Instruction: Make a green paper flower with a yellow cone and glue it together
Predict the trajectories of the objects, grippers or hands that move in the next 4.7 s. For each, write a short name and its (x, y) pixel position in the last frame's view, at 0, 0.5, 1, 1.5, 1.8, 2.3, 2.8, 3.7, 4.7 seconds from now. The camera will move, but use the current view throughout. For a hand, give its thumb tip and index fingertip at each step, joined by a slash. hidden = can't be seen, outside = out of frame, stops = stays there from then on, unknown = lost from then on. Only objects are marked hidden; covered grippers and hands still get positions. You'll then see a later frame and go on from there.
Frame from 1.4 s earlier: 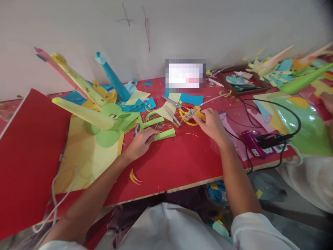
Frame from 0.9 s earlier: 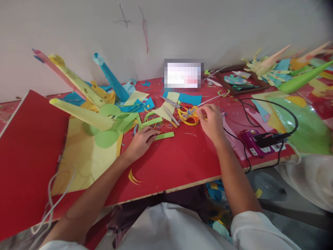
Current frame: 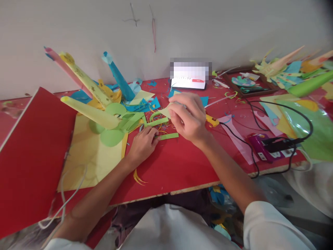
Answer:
green paper strip: (168, 136) (168, 137) (168, 136) (149, 113) (159, 121) (160, 125) (154, 117) (160, 124) (162, 124)
left hand: (157, 137)/(157, 136) (159, 139)/(158, 137) (158, 136)/(160, 137) (145, 123)/(142, 126) (157, 129)/(152, 132) (159, 130)/(155, 134) (153, 127)/(148, 130) (156, 131)/(154, 133) (157, 131)/(155, 133)
right hand: (168, 113)/(165, 111) (179, 111)/(173, 113) (180, 113)/(173, 113) (147, 134)/(148, 136) (154, 124)/(153, 127) (162, 117)/(159, 123) (182, 104)/(177, 124) (161, 117)/(161, 124) (168, 112)/(169, 122)

